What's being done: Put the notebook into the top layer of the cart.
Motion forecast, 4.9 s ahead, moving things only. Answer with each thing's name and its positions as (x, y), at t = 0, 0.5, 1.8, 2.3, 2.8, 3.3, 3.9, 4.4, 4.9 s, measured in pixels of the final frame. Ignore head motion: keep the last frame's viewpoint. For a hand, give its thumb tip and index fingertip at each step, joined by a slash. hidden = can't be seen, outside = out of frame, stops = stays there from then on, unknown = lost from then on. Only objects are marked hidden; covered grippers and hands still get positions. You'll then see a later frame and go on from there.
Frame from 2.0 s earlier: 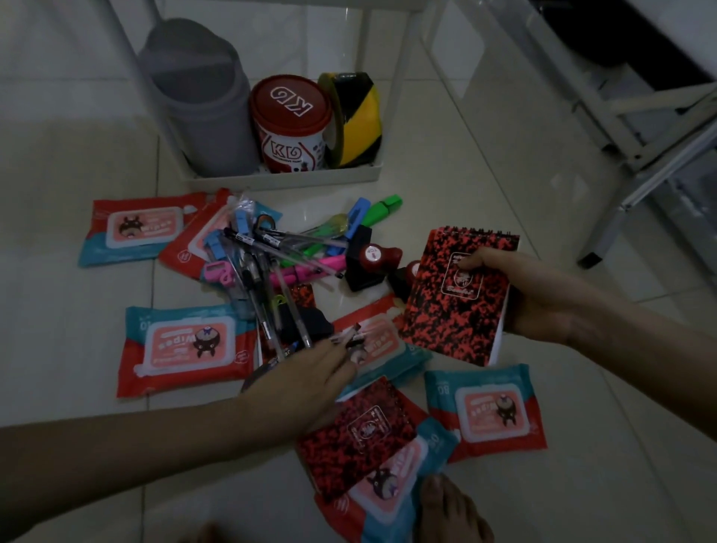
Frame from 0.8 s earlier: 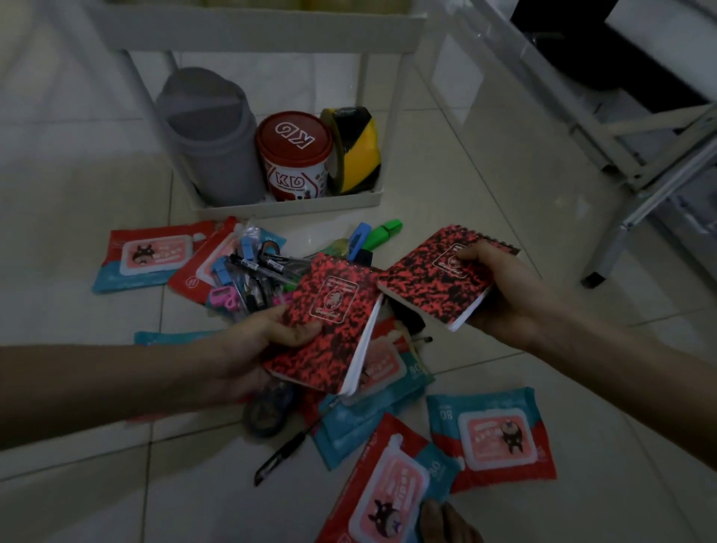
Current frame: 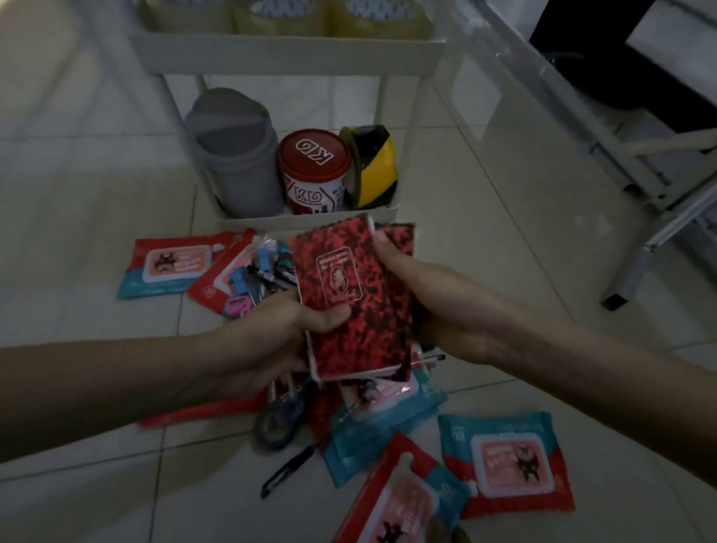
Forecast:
red patterned spiral notebook: (398, 286) (290, 330) (278, 355) (278, 294) hidden hidden hidden hidden hidden
red patterned spiral notebook: (347, 300) (247, 354) (228, 379) (230, 335) (203, 136) hidden hidden outside outside
red patterned spiral notebook: (297, 357) (297, 357) (290, 348) (271, 321) hidden hidden hidden hidden hidden
left hand: (357, 315)/(364, 300) (262, 361)/(267, 340) (233, 407)/(247, 361) (220, 341)/(255, 310) unknown
right hand: (367, 240)/(340, 276) (304, 361)/(314, 345) (306, 302)/(313, 301) (299, 261)/(292, 288) unknown

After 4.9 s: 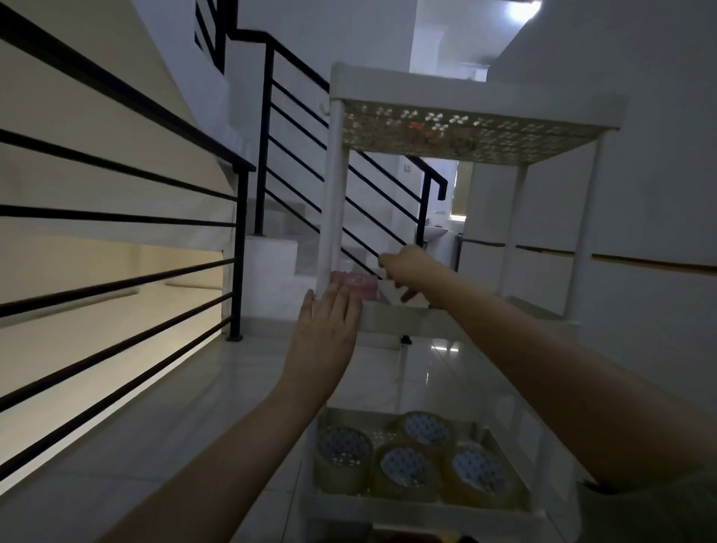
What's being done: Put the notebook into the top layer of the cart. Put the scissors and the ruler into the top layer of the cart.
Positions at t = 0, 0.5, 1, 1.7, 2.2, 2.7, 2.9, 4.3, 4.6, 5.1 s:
left hand: (340, 329)/(347, 302) outside outside outside outside outside outside outside outside outside
right hand: (377, 256)/(377, 275) outside outside outside outside outside outside outside outside outside

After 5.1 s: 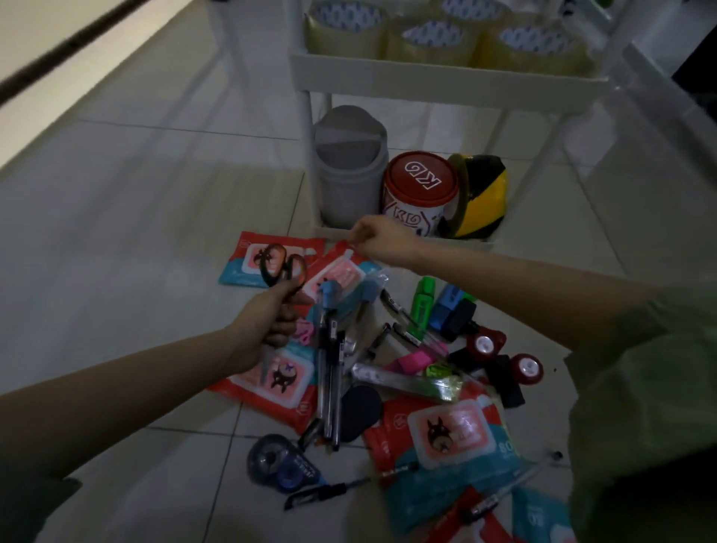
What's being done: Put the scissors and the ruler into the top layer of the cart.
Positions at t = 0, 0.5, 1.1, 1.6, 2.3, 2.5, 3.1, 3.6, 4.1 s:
black and orange handled scissors: (279, 286) (258, 294) (276, 291) (217, 301) (324, 275) (347, 274) (362, 300) (417, 378) (301, 307)
blue-capped cutter in clear wrapper: (367, 302) (345, 312) (264, 310) (209, 322) (315, 320) (341, 319) (373, 341) (408, 427) (298, 363)
blue-capped cutter in clear wrapper: (327, 319) (327, 319) (327, 319) (315, 325) (329, 279) (351, 290) (376, 325) (417, 414) (317, 341)
left hand: (300, 278)/(309, 300) (270, 278)/(284, 289) (302, 285)/(305, 312) (258, 298)/(248, 324) (344, 248)/(363, 282) (375, 268)/(372, 298) (390, 308)/(380, 328) (428, 417)/(431, 430) (335, 341)/(337, 339)
right hand: (352, 249)/(344, 242) (371, 300)/(350, 284) (311, 247)/(312, 238) (318, 313)/(331, 283) (327, 242)/(327, 226) (362, 212)/(378, 217) (437, 312)/(433, 275) (513, 532)/(476, 475) (398, 387)/(395, 357)

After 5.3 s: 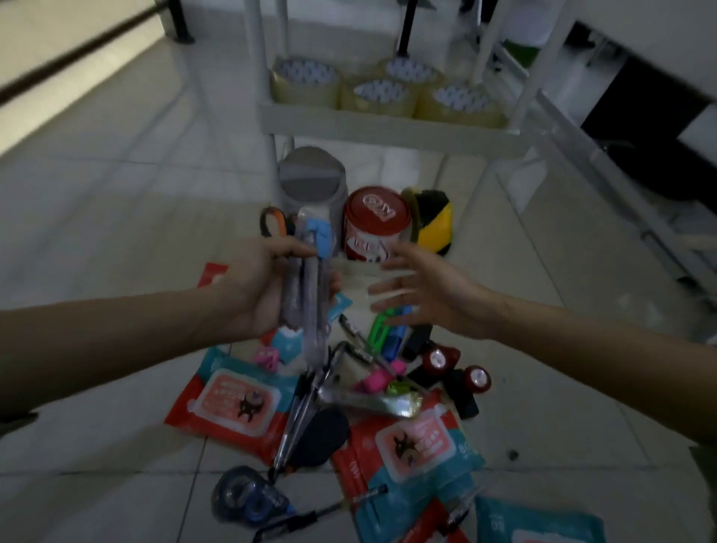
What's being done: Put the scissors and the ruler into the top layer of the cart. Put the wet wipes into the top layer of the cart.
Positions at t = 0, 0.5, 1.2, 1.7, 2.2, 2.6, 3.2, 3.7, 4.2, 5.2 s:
black and orange handled scissors: (278, 233) (331, 6) outside outside hidden hidden hidden hidden hidden hidden
blue-capped cutter in clear wrapper: (296, 286) (357, 50) outside outside outside outside hidden hidden hidden hidden
blue-capped cutter in clear wrapper: (316, 280) (381, 46) outside outside outside outside hidden hidden hidden hidden
red and teal wet wipes pack: (294, 330) (294, 330) (294, 330) (294, 330) (294, 330) (294, 330) (294, 330) (294, 330) (294, 330) (320, 296)

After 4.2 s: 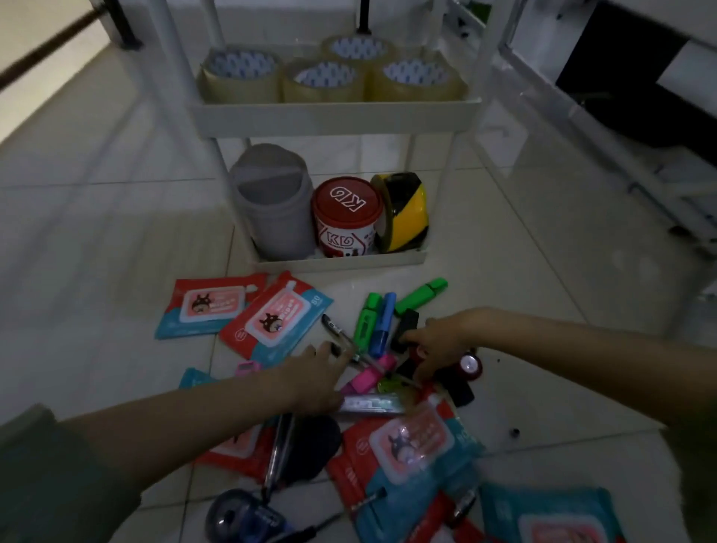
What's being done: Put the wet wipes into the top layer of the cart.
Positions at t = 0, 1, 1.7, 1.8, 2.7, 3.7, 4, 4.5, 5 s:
red and teal wet wipes pack: (276, 318) (293, 311) (320, 329) (323, 329) (342, 295) (336, 276) (382, 262) (342, 240) (273, 294)
red and teal wet wipes pack: (211, 305) (211, 305) (221, 305) (220, 305) (237, 292) (361, 328) (364, 318) (365, 338) (332, 366)
red and teal wet wipes pack: (233, 437) (233, 437) (233, 437) (233, 437) (233, 437) (207, 438) (230, 325) (318, 307) (288, 349)
left hand: (343, 396)/(352, 344) (281, 328)/(276, 314) (209, 294)/(147, 279) (214, 294)/(135, 278) (213, 256)/(220, 252) (191, 441)/(216, 405) (187, 355)/(235, 334) (337, 310)/(345, 316) (301, 345)/(307, 339)
right hand: (411, 375)/(401, 336) (334, 322)/(344, 297) (332, 332)/(325, 327) (337, 335)/(332, 327) (352, 301)/(345, 289) (355, 297)/(355, 301) (382, 293)/(376, 287) (360, 295)/(337, 291) (391, 442)/(374, 415)

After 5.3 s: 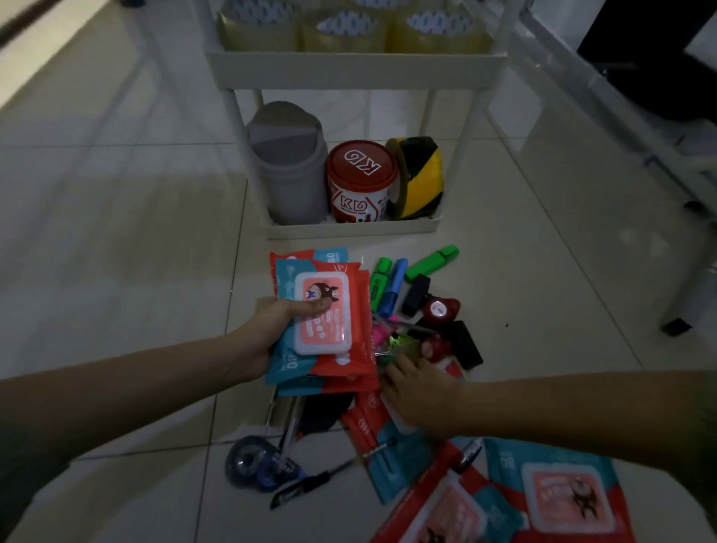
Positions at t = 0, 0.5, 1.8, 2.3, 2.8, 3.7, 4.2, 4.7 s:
red and teal wet wipes pack: (420, 401) (427, 416) (383, 357) (422, 440) (412, 444) (321, 460) (321, 467) (332, 458)
red and teal wet wipes pack: (387, 459) (387, 459) (359, 437) (367, 528) (340, 489) hidden hidden hidden
red and teal wet wipes pack: (560, 494) (560, 494) (560, 494) (532, 453) (502, 407) (335, 385) (333, 380) (322, 370)
red and teal wet wipes pack: (448, 508) (448, 508) (448, 508) (448, 508) (448, 508) (419, 538) outside (397, 338)
left hand: (336, 310)/(336, 308) (331, 311)/(333, 311) (382, 351)/(389, 356) (448, 437)/(419, 427) (421, 453)/(424, 416) (326, 391)/(331, 369) (325, 357)/(333, 366) (328, 366)/(336, 337)
right hand: (410, 410)/(377, 368) (412, 444)/(388, 384) (450, 395)/(464, 383) unknown

